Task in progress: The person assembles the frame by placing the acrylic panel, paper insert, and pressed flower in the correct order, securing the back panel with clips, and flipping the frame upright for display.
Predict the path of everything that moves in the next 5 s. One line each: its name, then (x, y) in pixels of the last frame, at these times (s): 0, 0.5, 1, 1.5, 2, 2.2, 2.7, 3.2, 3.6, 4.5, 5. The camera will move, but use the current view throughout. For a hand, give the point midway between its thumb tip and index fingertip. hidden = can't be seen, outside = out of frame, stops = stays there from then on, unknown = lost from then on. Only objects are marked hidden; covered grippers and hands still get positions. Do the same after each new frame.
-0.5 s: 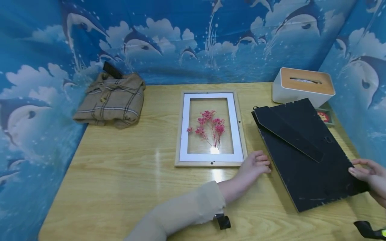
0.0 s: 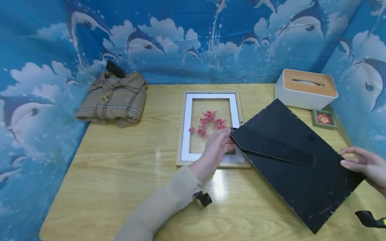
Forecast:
black backing board with kickstand: (297, 161) (287, 166) (278, 165) (245, 107) (236, 111) (238, 110) (235, 117) (225, 122) (219, 125) (212, 124) (212, 125)
left hand: (235, 132) (233, 137) (223, 142) (210, 126) (225, 141) (228, 144) (198, 131) (190, 135) (186, 139) (182, 138) (182, 139)

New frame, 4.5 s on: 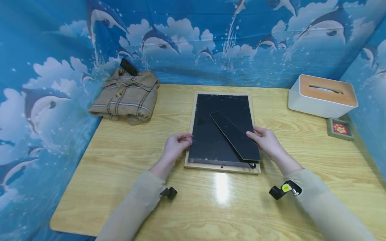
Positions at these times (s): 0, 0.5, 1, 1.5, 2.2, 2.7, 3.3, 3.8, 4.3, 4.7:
left hand: (191, 139) (192, 140) (193, 140) (194, 141) (215, 161) stops
right hand: (250, 128) (247, 127) (244, 127) (244, 128) (244, 128) (244, 128) (244, 130) (252, 142) stops

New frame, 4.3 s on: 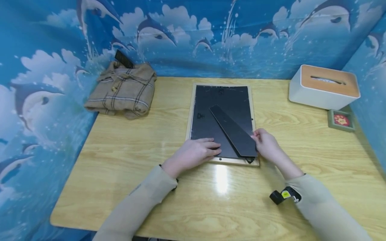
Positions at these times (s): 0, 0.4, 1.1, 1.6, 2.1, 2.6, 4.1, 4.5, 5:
left hand: (218, 154) (217, 155) (210, 145) (209, 141) (215, 140) (216, 142) stops
right hand: (253, 136) (251, 137) (252, 130) (250, 130) (252, 132) (251, 132) (249, 128) (223, 158) (222, 152)

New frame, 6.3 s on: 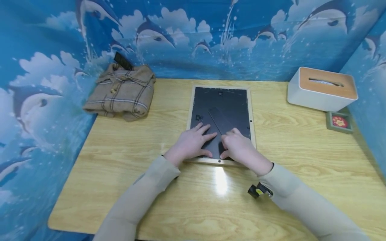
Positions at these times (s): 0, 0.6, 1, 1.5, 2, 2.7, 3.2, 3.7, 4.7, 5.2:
left hand: (214, 144) (186, 137) (189, 136) stops
right hand: (222, 154) (215, 149) (212, 149) (211, 150) (212, 149) (212, 149) (221, 122) (225, 89) (220, 93) (227, 91)

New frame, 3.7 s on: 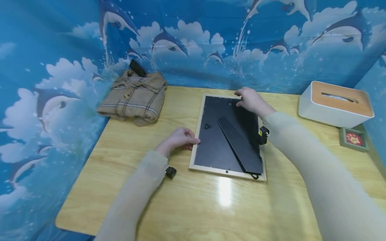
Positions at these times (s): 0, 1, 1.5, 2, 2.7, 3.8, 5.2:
wooden picture frame with pink flowers: (230, 134) (230, 134) (230, 134) (230, 134) (229, 134) (227, 133) (231, 126)
left hand: (196, 141) (196, 142) (196, 141) (196, 140) (197, 134) (195, 134) (196, 128)
right hand: (235, 99) (230, 103) (237, 102) (259, 118) (256, 134) (258, 132) (264, 127)

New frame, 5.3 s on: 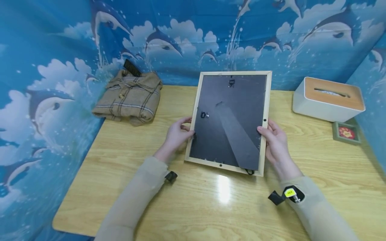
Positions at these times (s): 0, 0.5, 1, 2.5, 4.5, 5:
black backing board with kickstand: (228, 120) (237, 110) (241, 101) (243, 98) hidden hidden
wooden picture frame with pink flowers: (229, 121) (238, 111) (244, 102) (251, 95) (236, 97) (231, 95)
left hand: (192, 124) (219, 119) (235, 115) (224, 115) unknown
right hand: (260, 122) (265, 114) (269, 112) (251, 134) (195, 97) (193, 94)

